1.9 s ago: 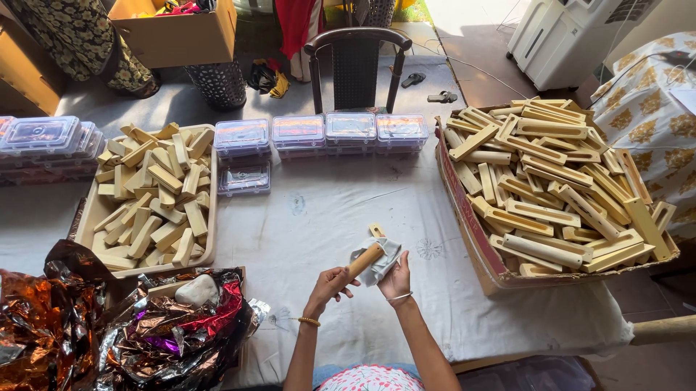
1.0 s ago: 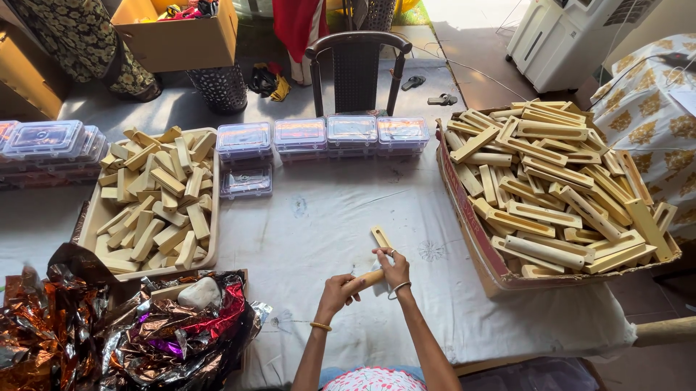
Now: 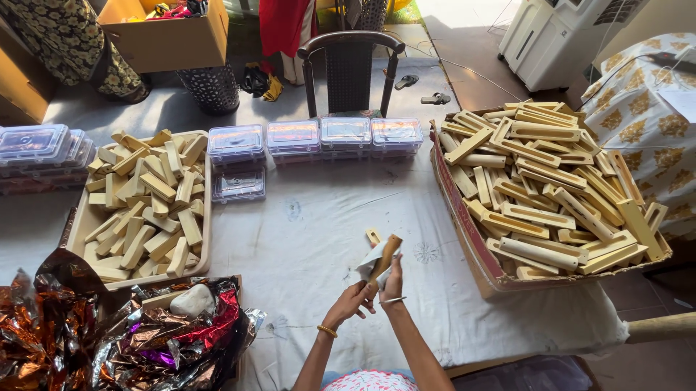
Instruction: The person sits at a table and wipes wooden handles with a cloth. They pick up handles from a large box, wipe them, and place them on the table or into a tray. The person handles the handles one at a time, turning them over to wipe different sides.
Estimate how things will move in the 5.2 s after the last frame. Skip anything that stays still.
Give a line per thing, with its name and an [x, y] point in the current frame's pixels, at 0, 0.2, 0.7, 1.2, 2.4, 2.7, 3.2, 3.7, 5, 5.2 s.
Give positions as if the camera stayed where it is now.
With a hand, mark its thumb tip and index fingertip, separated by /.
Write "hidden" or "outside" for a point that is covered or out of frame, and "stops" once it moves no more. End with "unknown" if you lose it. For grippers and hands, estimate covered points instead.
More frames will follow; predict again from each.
brown wooden handle: [383, 262] [372, 258] [379, 274] [366, 272] [351, 250] [363, 274] [365, 277] [357, 261] [354, 272] [357, 273]
small white cloth: [375, 264] [365, 267] [375, 276] [362, 282] [342, 268] [376, 261] [377, 264] [350, 268] [368, 261] [367, 263]
left hand: [371, 283]/[373, 297] [362, 277]/[367, 292] [364, 294]/[368, 304] [350, 290]/[360, 298] [347, 277]/[336, 278] [351, 288]/[345, 295] [355, 287]/[349, 298] [332, 271]/[342, 293] [334, 277]/[347, 297] [347, 279]/[359, 296]
right hand: [402, 254]/[388, 240] [390, 258]/[365, 252] [381, 245]/[380, 255] [358, 259]/[363, 268] [344, 240]/[345, 249] [385, 239]/[384, 248] [386, 241]/[387, 250] [362, 239]/[357, 249] [382, 235]/[376, 244] [379, 239]/[370, 245]

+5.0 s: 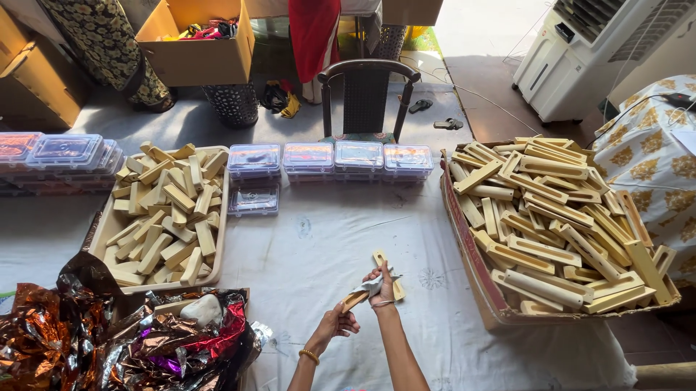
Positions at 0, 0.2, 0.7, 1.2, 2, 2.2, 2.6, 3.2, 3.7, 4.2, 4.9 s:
brown wooden handle: [359, 295] [362, 296] [357, 283] [341, 271] [353, 301] [353, 297] [358, 297] [359, 300] [352, 275] [328, 303] [348, 313]
small white cloth: [373, 285] [372, 286] [367, 266] [360, 260] [364, 278] [363, 278] [367, 281] [368, 285] [356, 305] [340, 312] [368, 294]
left hand: [339, 299]/[351, 320] [352, 303]/[363, 320] [348, 303]/[351, 311] [332, 294]/[339, 300] [350, 301]/[349, 315] [347, 301]/[348, 315] [346, 304]/[351, 317] [345, 310]/[350, 322] [339, 303]/[321, 290] [339, 300]/[324, 291] [341, 307]/[348, 317]
right hand: [387, 260]/[381, 268] [384, 263]/[376, 268] [381, 257]/[359, 255] [375, 257]/[364, 263] [363, 261]/[359, 268] [376, 260]/[367, 265] [376, 260]/[368, 265] [378, 263]/[373, 270] [349, 284]/[350, 294] [331, 328]/[341, 313] [365, 280]/[368, 280]

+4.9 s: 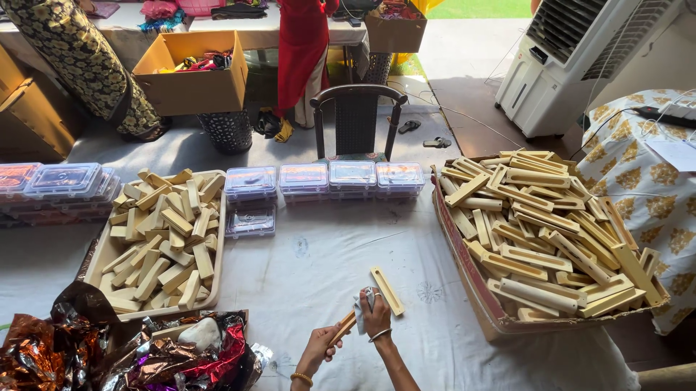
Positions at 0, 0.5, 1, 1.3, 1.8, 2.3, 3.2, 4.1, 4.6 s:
brown wooden handle: [345, 327] [345, 324] [333, 317] [341, 310] [359, 319] [351, 328] [353, 321] [360, 320] [350, 300]
small white cloth: [363, 306] [360, 311] [349, 299] [352, 294] [371, 296] [364, 299] [360, 306] [367, 302] [355, 308]
left hand: [337, 321]/[345, 331] [338, 322]/[339, 333] [327, 316]/[327, 330] [336, 309]/[338, 319] [353, 319]/[356, 337] [343, 325]/[346, 346] [345, 322]/[349, 343] [360, 335]/[351, 326] [350, 323]/[359, 344]
right hand: [360, 292]/[363, 292] [359, 288]/[366, 303] [353, 279]/[351, 291] [375, 283]/[358, 278] [373, 280]/[367, 284] [370, 287]/[359, 290] [351, 283]/[352, 295] [392, 283]/[369, 294] [366, 282]/[347, 289]

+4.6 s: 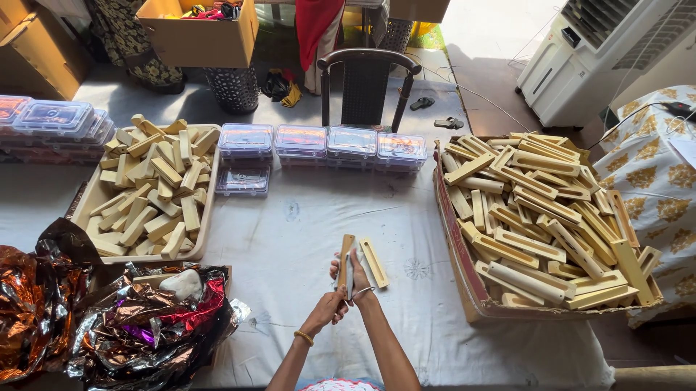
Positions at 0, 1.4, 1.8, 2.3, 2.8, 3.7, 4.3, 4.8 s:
brown wooden handle: [346, 264] [336, 282] [330, 285] [333, 284] [337, 285] [338, 283] [342, 282] [344, 281]
small white cloth: [350, 272] [388, 253] [333, 275] [349, 274] [334, 287] [350, 279] [359, 273] [359, 275]
left hand: [343, 285]/[351, 306] [326, 294]/[323, 281] [316, 294]/[315, 287] [316, 295]/[316, 286] [317, 295]/[316, 286] [319, 295]/[318, 287] [324, 295]/[323, 287] [325, 294]/[324, 286]
right hand: [363, 247]/[344, 253] [380, 254]/[394, 257] [348, 278]/[341, 268] [353, 277]/[345, 273] [337, 293]/[329, 285] [338, 290]/[341, 279] [351, 282]/[355, 273] [357, 292]/[354, 272]

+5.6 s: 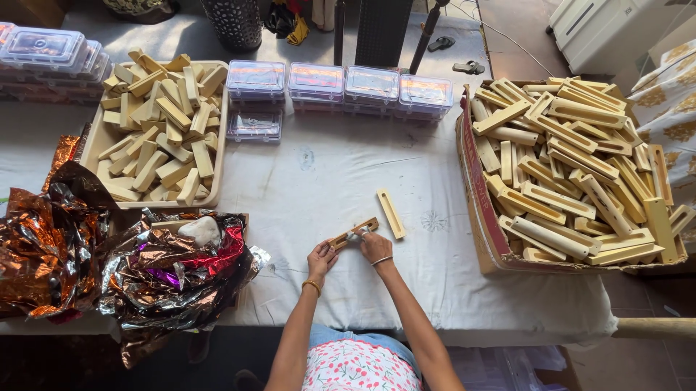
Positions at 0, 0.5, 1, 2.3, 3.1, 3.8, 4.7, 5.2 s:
small white cloth: [359, 234] [328, 242] [365, 224] [358, 227] [365, 229] [341, 243] [333, 239] [360, 228]
right hand: [359, 243]/[354, 234] [328, 254]/[332, 239] [345, 241]/[370, 217] [369, 232]/[357, 222] [372, 231]/[365, 229] [353, 242]/[347, 240] [342, 248]/[330, 242] [363, 239]/[350, 229]

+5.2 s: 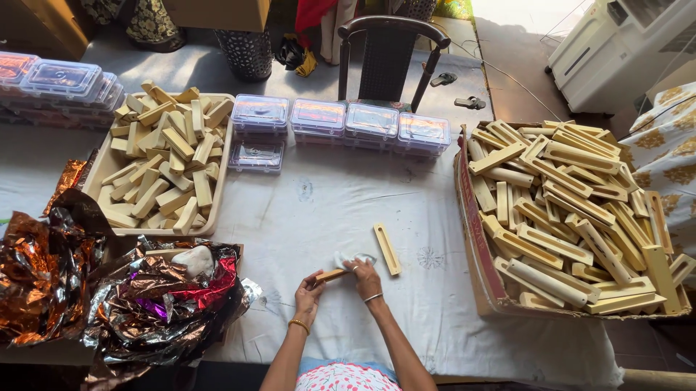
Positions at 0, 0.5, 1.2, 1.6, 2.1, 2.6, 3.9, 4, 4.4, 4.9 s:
brown wooden handle: [338, 272] [344, 272] [345, 266] [350, 264] [345, 267] [342, 267] [345, 282] [341, 287] [346, 280] [351, 265]
small white cloth: [355, 261] [363, 263] [363, 249] [327, 270] [343, 264] [357, 253] [358, 253] [346, 261] [355, 261] [340, 262]
left hand: [327, 284]/[321, 274] [319, 272]/[320, 268] [326, 273]/[329, 266] [319, 273]/[329, 271] [331, 283]/[327, 268] [322, 276]/[325, 268] [337, 279]/[339, 281] [338, 275]/[343, 289] [337, 269]/[344, 288] [339, 266]/[344, 285]
right hand: [358, 271]/[344, 261] [362, 272]/[355, 260] [362, 259]/[356, 244] [332, 294]/[320, 270] [346, 279]/[333, 261] [355, 270]/[346, 249] [345, 266]/[352, 251] [341, 269]/[346, 256] [342, 267]/[344, 266] [339, 269]/[344, 266]

